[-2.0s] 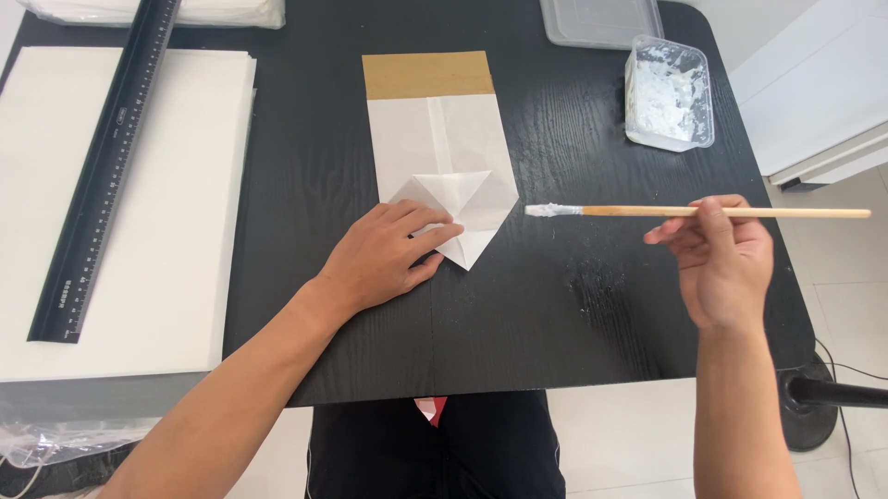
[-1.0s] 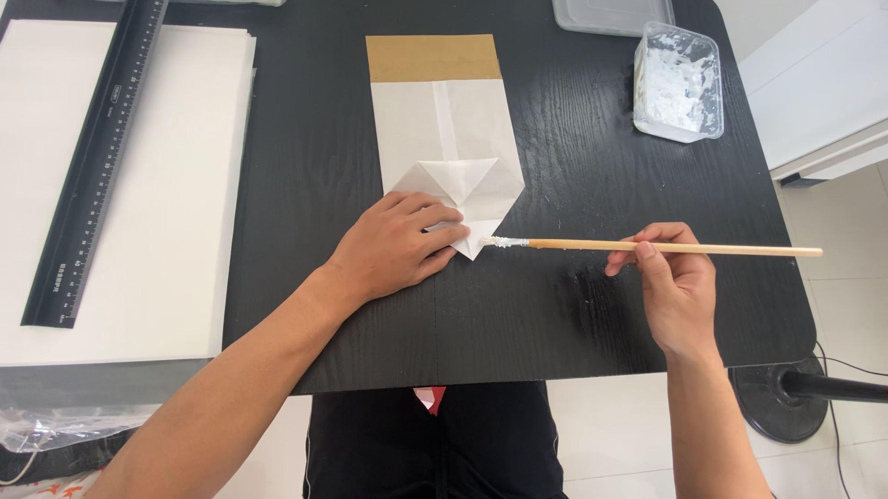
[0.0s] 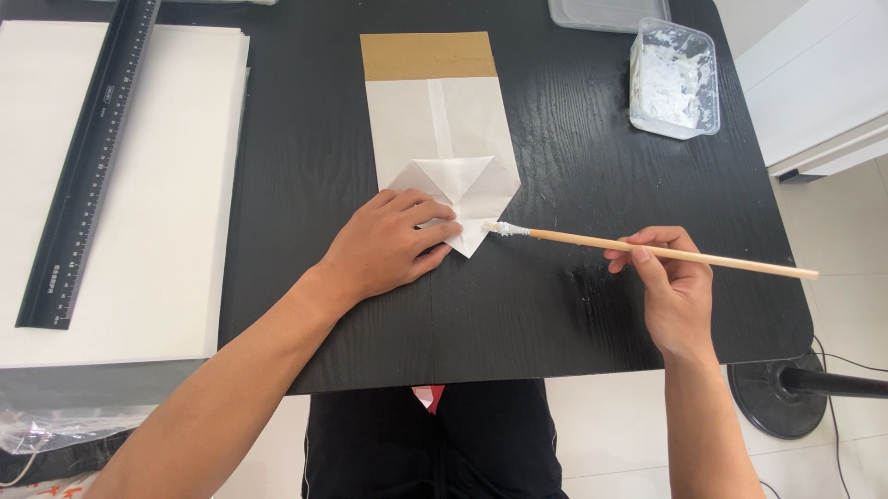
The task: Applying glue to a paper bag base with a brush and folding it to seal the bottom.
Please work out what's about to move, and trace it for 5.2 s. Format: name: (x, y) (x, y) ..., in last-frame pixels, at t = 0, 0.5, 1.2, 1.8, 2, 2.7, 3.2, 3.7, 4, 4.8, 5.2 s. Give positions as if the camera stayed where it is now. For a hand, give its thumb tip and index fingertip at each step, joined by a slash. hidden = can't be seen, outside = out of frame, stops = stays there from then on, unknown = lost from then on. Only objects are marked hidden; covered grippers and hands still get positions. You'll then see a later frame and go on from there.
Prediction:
wooden-handled glue brush: (651, 251) (644, 272) (641, 291) (646, 288) (639, 297) (692, 229) (673, 203) (667, 205) (666, 207) (666, 258) (672, 251)
right hand: (638, 244)/(627, 242) (636, 264)/(626, 260) (622, 280)/(615, 277) (621, 280)/(616, 275) (613, 288)/(609, 283) (649, 225)/(651, 223) (610, 206)/(606, 209) (579, 217)/(576, 221) (553, 219)/(551, 213) (559, 247)/(554, 242) (563, 242)/(557, 239)

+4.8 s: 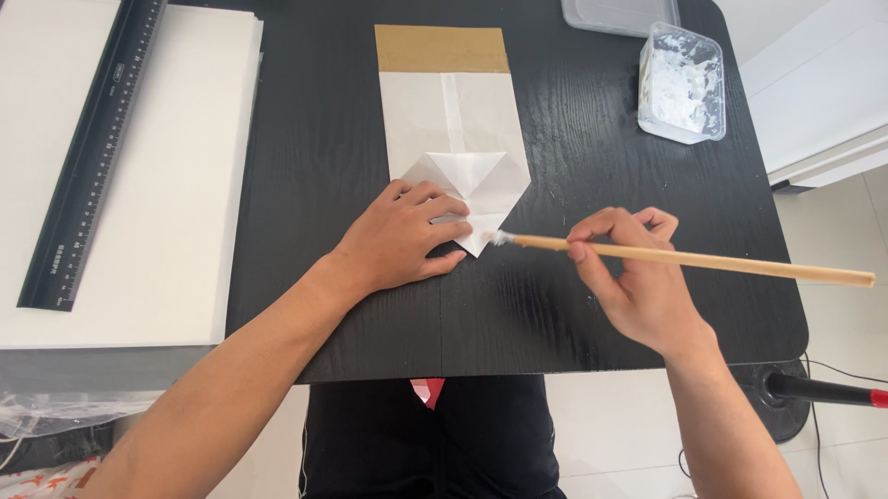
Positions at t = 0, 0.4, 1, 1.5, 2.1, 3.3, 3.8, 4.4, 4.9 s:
wooden-handled glue brush: (680, 258) (687, 251) (684, 240) (838, 94) (830, 93) (811, 21) (804, 21) (801, 15) (779, 17)
left hand: (463, 254)/(462, 234) (464, 254)/(461, 233) (463, 255)/(461, 233) (445, 248)/(448, 225) (437, 240)/(440, 218) (430, 231)/(431, 216) stops
right hand: (573, 244)/(568, 239) (578, 239)/(571, 236) (580, 230)/(578, 228) (813, 95)/(822, 102) (767, 101)/(762, 106) (761, 40)/(750, 52) (768, 38)/(754, 49) (742, 36)/(731, 42) (726, 35)/(718, 38)

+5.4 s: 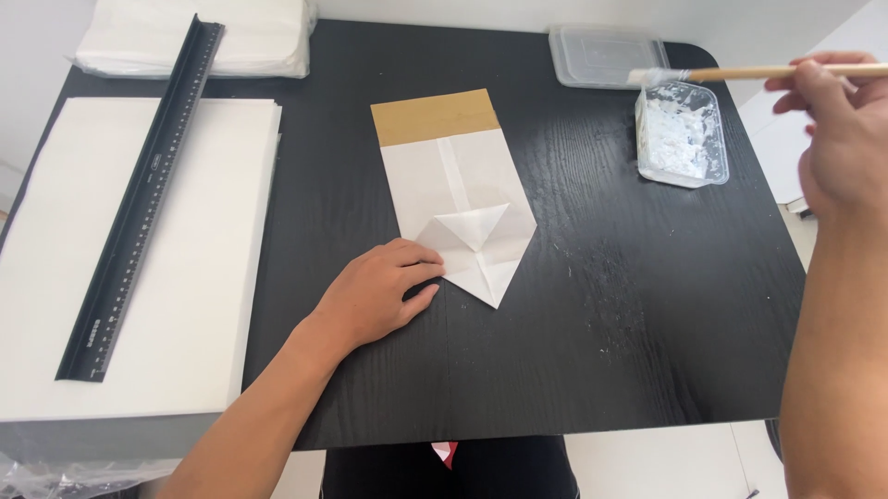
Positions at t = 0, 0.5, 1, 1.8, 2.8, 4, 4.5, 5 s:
wooden-handled glue brush: (777, 71) (688, 217) (652, 240) (637, 251) (665, 276) (661, 299) (675, 325) (665, 312)
right hand: (803, 65)/(806, 65) (628, 227)/(625, 226) (566, 260)/(562, 255) (555, 265)/(552, 261) (579, 285)/(575, 280) (570, 297)/(567, 296) (585, 314)/(580, 316) (578, 301)/(573, 308)

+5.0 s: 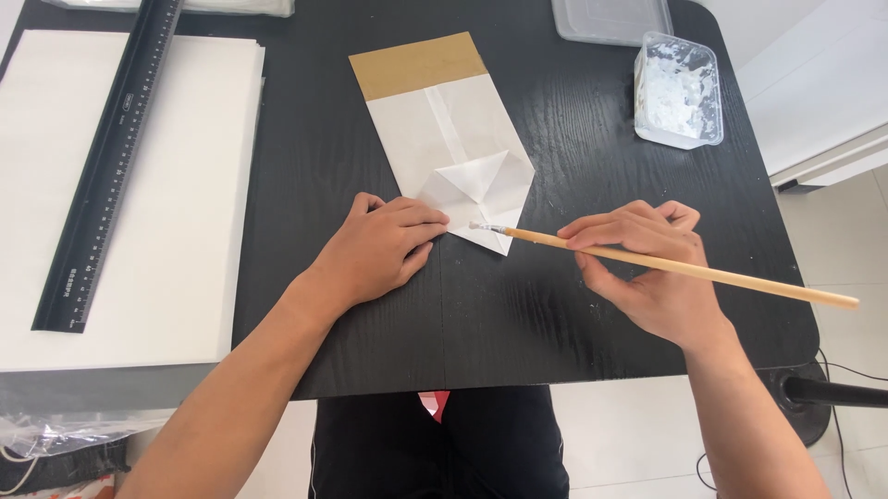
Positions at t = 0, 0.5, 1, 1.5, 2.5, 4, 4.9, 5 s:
wooden-handled glue brush: (663, 263) (674, 285) (711, 266) (686, 283) (704, 255) (806, 63) (785, 60) (780, 61)
right hand: (577, 254)/(573, 261) (587, 275)/(582, 283) (621, 252)/(618, 256) (604, 267)/(596, 274) (610, 238)/(608, 235) (782, 59)/(780, 68) (731, 62)/(729, 67) (733, 62)/(730, 66)

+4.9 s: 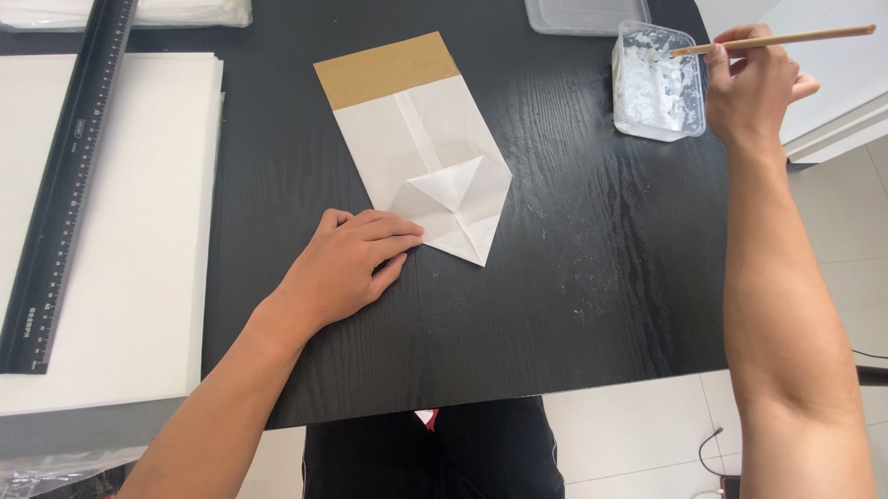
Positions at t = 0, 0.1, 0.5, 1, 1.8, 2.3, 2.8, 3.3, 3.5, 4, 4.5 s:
wooden-handled glue brush: (767, 42) (763, 44) (783, 33) (761, 26) (756, 36) (744, 38) (758, 39) (773, 41) (790, 39) (728, 171) (681, 225)
right hand: (712, 46)/(710, 51) (714, 46)/(712, 51) (733, 48)/(725, 50) (745, 31)/(721, 57) (722, 55)/(708, 55) (720, 60)/(700, 61) (741, 60)/(712, 66) (744, 65)/(717, 71) (753, 59)/(731, 60) (728, 163)/(712, 168) (636, 219)/(624, 223)

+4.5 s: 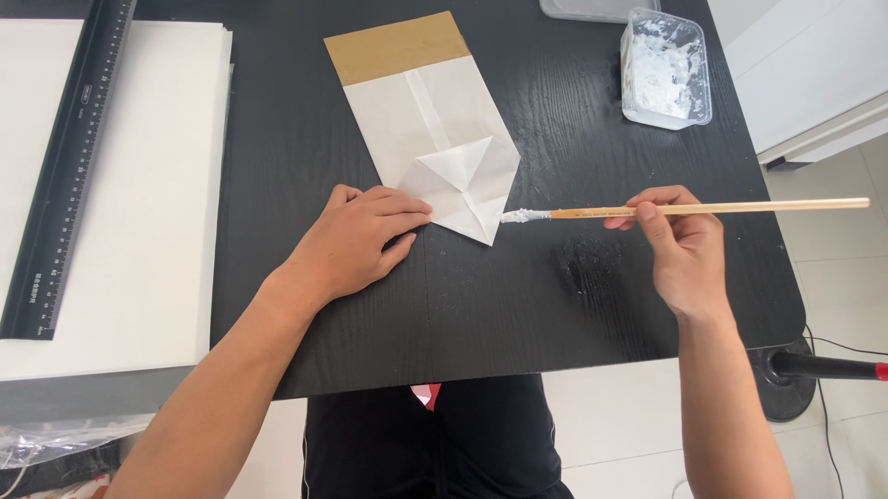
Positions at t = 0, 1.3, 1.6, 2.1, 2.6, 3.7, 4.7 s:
wooden-handled glue brush: (685, 209) (677, 212) (696, 208) (772, 102) (757, 104) (683, 220) (681, 232)
right hand: (642, 203)/(629, 207) (636, 200)/(621, 206) (652, 188)/(641, 194) (757, 88)/(750, 101) (780, 88)/(764, 104) (626, 216)/(628, 215) (617, 228)/(620, 225)

